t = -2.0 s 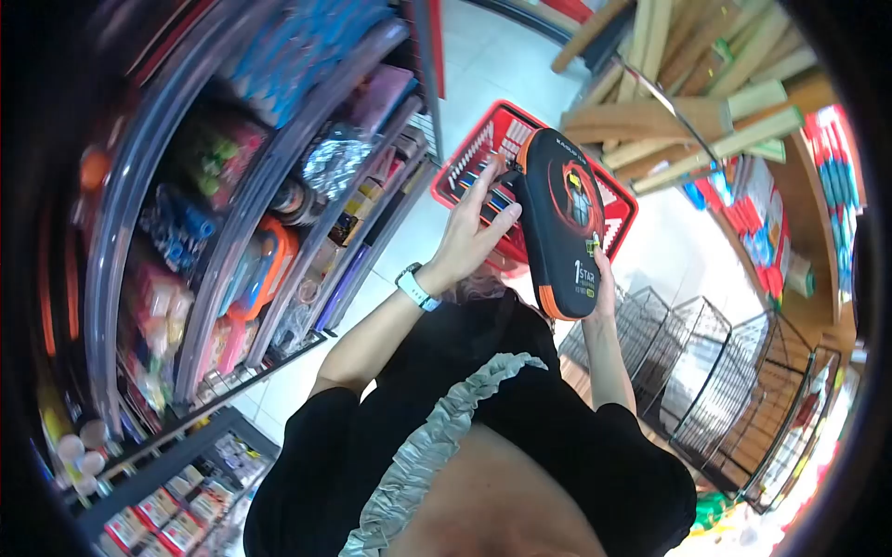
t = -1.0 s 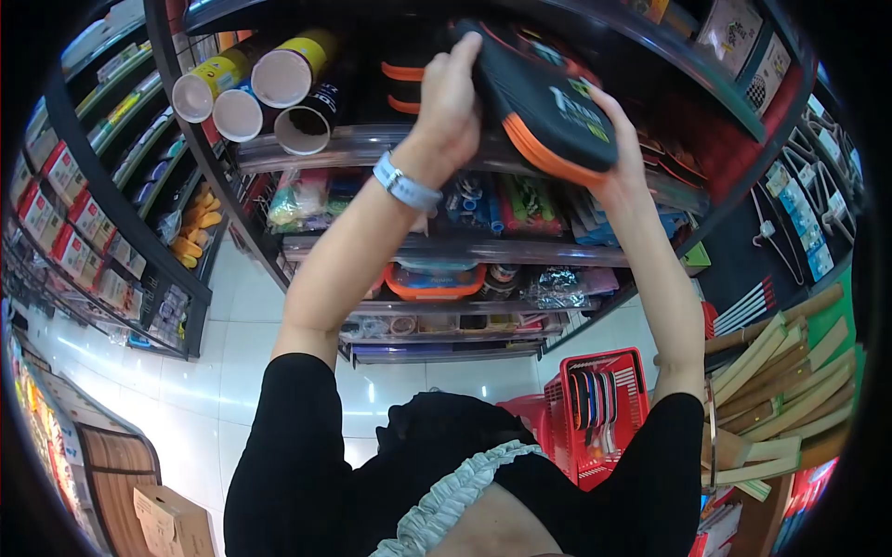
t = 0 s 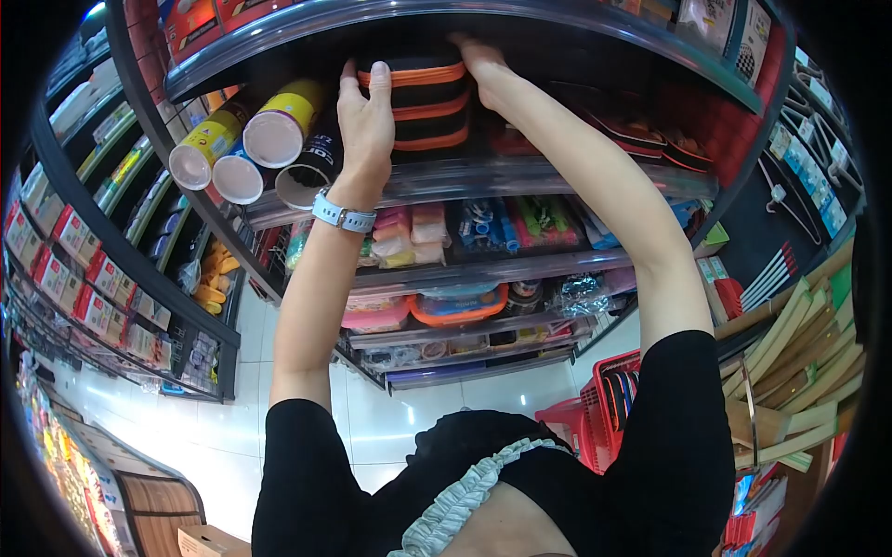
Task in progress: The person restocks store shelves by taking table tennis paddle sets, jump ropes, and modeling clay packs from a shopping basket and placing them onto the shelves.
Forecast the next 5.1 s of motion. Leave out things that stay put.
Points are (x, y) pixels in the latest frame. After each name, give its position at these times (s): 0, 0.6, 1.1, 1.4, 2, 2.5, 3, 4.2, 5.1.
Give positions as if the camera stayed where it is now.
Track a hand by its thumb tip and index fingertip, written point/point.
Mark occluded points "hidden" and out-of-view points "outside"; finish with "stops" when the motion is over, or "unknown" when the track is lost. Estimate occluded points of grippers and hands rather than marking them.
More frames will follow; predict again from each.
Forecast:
black oval paddle case with orange zipper: (411, 70) (425, 66) (426, 57) stops
yellow paddle set in clear clamshell: hidden hidden hidden (667, 386) (658, 397) (651, 395) (688, 381) (702, 328) (701, 339)
red paddle in clear bag with orange balls: hidden hidden hidden (635, 406) (635, 406) hidden hidden (634, 402) (673, 435)
left hand: (378, 64)/(356, 62) (389, 57)/(364, 56) (389, 68)/(372, 65) (616, 290)/(621, 268) (647, 396)/(649, 384) (655, 395)/(654, 386) (679, 395)/(673, 387) (678, 353)/(671, 343) (654, 327)/(675, 322)
right hand: (449, 31)/(456, 44) (496, 161)/(497, 128) (593, 352)/(593, 340) (627, 390)/(627, 385) (657, 421)/(664, 421) (650, 413)/(652, 415) (682, 415)/(680, 414) (648, 425)/(641, 427) (675, 443)/(671, 440)

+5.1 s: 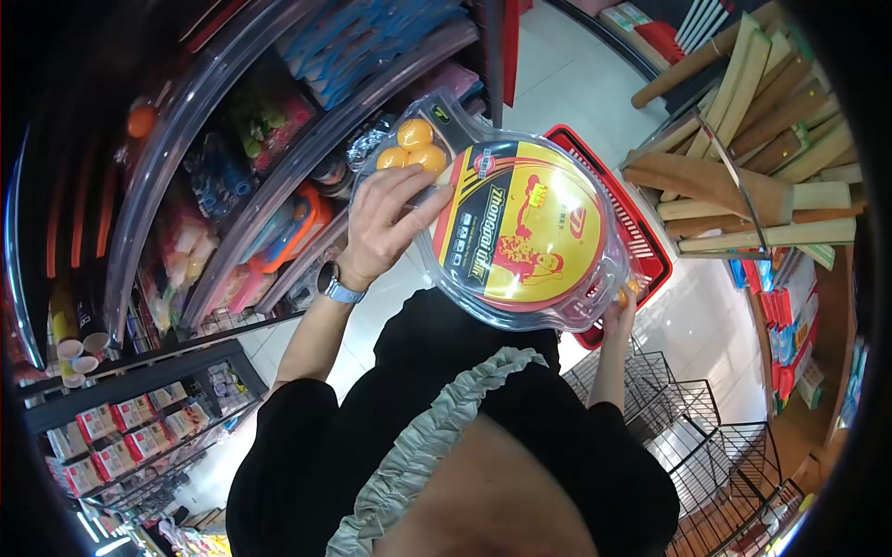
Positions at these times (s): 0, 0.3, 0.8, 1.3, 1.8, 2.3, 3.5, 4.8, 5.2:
yellow paddle set in clear clamshell: (502, 216) (437, 222) (154, 177) (120, 112) (132, 105) (124, 114) (129, 118) (120, 109) (120, 109)
red paddle in clear bag with orange balls: (623, 272) (611, 222) (632, 127) (520, 53) outside (133, 57) (103, 111) (92, 105) (92, 105)
left hand: (421, 209)/(447, 190) (359, 218)/(369, 197) (166, 266)/(159, 214) (85, 147)/(100, 137) (90, 146)/(98, 138) (96, 169)/(108, 160) (92, 181)/(100, 167) (489, 204)/(491, 183) (540, 195)/(530, 170)
right hand: (626, 286)/(623, 277) (633, 293)/(632, 280) (670, 257)/(660, 220) (644, 194)/(626, 164) (549, 67)/(515, 34) (132, 52)/(150, 31) (85, 102)/(103, 79) (586, 223)/(572, 232) (583, 202)/(566, 223)

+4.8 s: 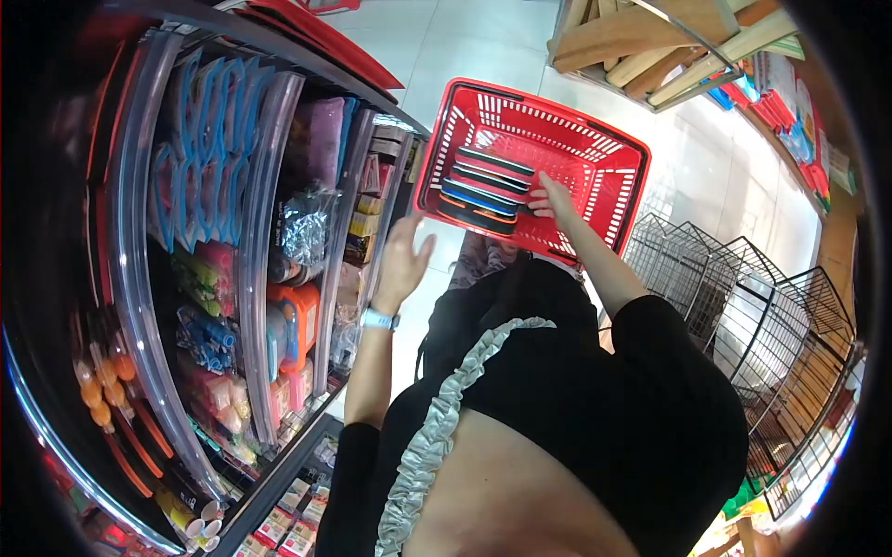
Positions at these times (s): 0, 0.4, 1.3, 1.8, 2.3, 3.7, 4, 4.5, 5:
red paddle case with white trim: (495, 164) (498, 156) (536, 161) (544, 168) (396, 185) (72, 253) (76, 255) (93, 274) (88, 262)
red paddle case with white trim: (488, 182) (495, 175) (528, 189) (551, 186) (487, 147) (358, 200) (353, 215) (102, 253) (63, 273)
left hand: (426, 238)/(417, 215) (478, 176)/(456, 155) (518, 173)/(508, 174) (531, 210)/(525, 190) (408, 286)/(398, 240) (63, 320)/(62, 301) (73, 331)/(73, 312) (92, 353)/(98, 323) (105, 347)/(104, 324)
right hand: (542, 170)/(536, 181) (528, 149)/(528, 172) (559, 185)/(553, 184) (579, 214)/(587, 182) (534, 189)/(518, 157) (468, 213)/(441, 161) (457, 213)/(432, 171) (110, 172)/(117, 183) (29, 246)/(36, 248)

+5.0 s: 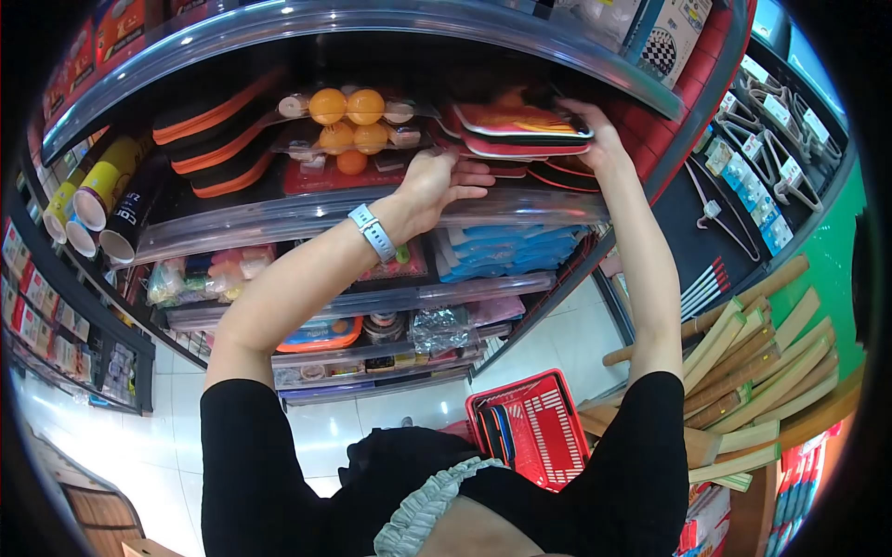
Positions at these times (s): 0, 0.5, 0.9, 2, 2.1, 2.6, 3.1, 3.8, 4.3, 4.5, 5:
red paddle case with white trim: (519, 121) (490, 113) (488, 112) stops
blue paddle case with clear window: (502, 433) (502, 433) (502, 433) (502, 433) (502, 433) (502, 433) (501, 416) (513, 423) (542, 426) (562, 410) (605, 372)
black paddle case with orange trim and clear window: (489, 434) (489, 434) (489, 434) (489, 434) (489, 434) (489, 434) (488, 423) (503, 431) (524, 427) (542, 406) (580, 341)
left hand: (453, 146)/(473, 154) (450, 142)/(467, 148) (457, 141)/(469, 155) (495, 160)/(494, 171) (514, 176)/(513, 177) (522, 121)/(528, 98) (523, 357)/(542, 344) (505, 404)/(501, 398) (529, 428)/(526, 433) (539, 429)/(539, 425) (532, 390)/(538, 368)
right hand: (560, 100)/(549, 101) (524, 98)/(516, 96) (543, 89)/(529, 101) (561, 209)/(569, 184) (569, 255)/(576, 234) (522, 429)/(520, 436) (515, 426)/(499, 437) (512, 435)/(505, 436) (541, 454)/(541, 448) (567, 442)/(569, 433) (619, 406)/(625, 389)

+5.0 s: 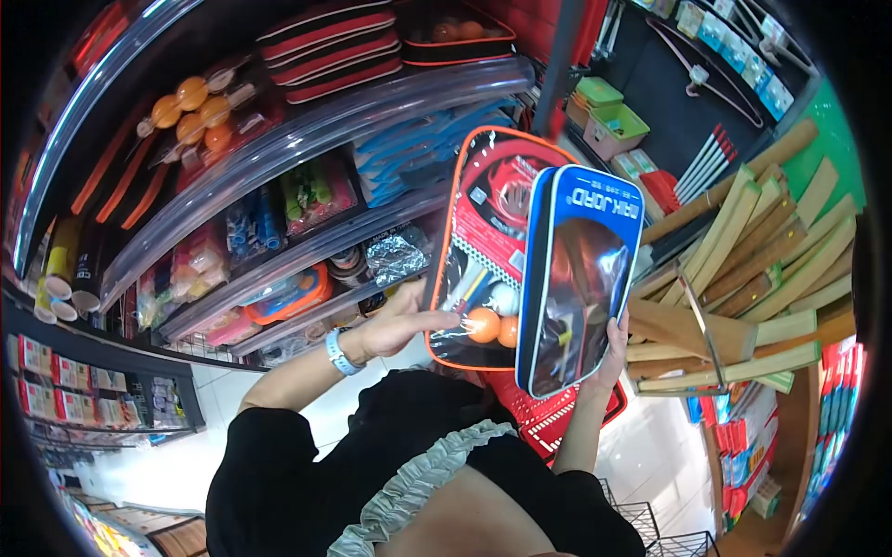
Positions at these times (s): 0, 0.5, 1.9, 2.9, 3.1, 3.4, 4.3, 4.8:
blue paddle case with clear window: (580, 278) (610, 299) (502, 18) outside outside outside stops
black paddle case with orange trim and clear window: (491, 251) (502, 92) (479, 66) (452, 24) stops
left hand: (456, 322)/(468, 291) (461, 147)/(475, 134) (450, 53)/(441, 68) (440, 51)/(441, 67) (435, 50)/(443, 60) (441, 65)/(449, 71) (405, 173)/(408, 169) (355, 136)/(359, 152)
right hand: (609, 320)/(615, 297) (622, 335)/(628, 307) outside (434, 7)/outside outside (409, 1)/outside (475, 42)/(474, 35) (469, 105)/(472, 119)

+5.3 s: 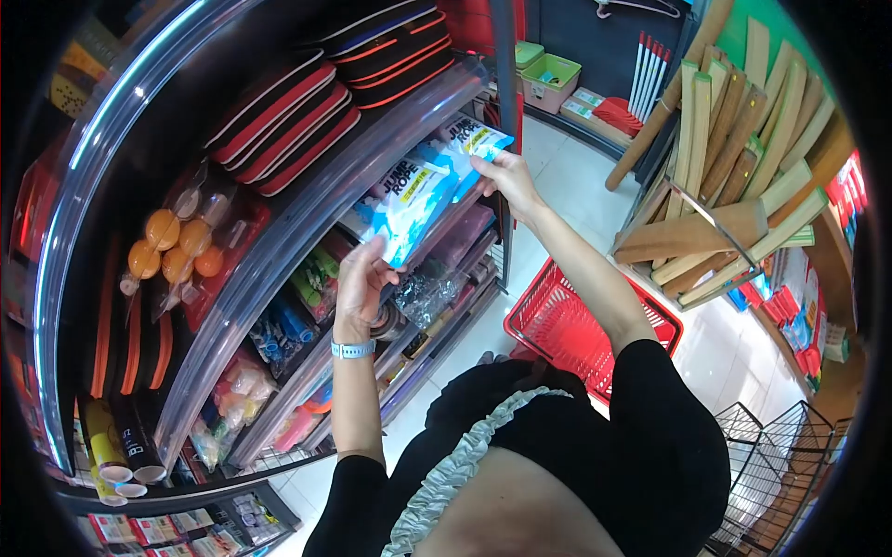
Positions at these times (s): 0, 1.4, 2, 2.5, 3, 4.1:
blue jump rope pack: (404, 202) (575, 313) (571, 314) (570, 326) (548, 341) (548, 341)
blue jump rope pack: (468, 145) (587, 305) (574, 306) hidden hidden hidden
blue jump rope pack: hidden (448, 144) (448, 144) (448, 144) (448, 144) (472, 163)
left hand: (372, 236)/(385, 237) (578, 335)/(576, 341) (579, 332)/(578, 338) (541, 347)/(545, 347) (374, 261)/(375, 255) (366, 234)/(375, 229)
right hand: (472, 158)/(470, 162) (609, 319)/(604, 319) (600, 333)/(594, 338) (589, 344)/(586, 346) (492, 208)/(487, 206) (487, 181)/(484, 187)

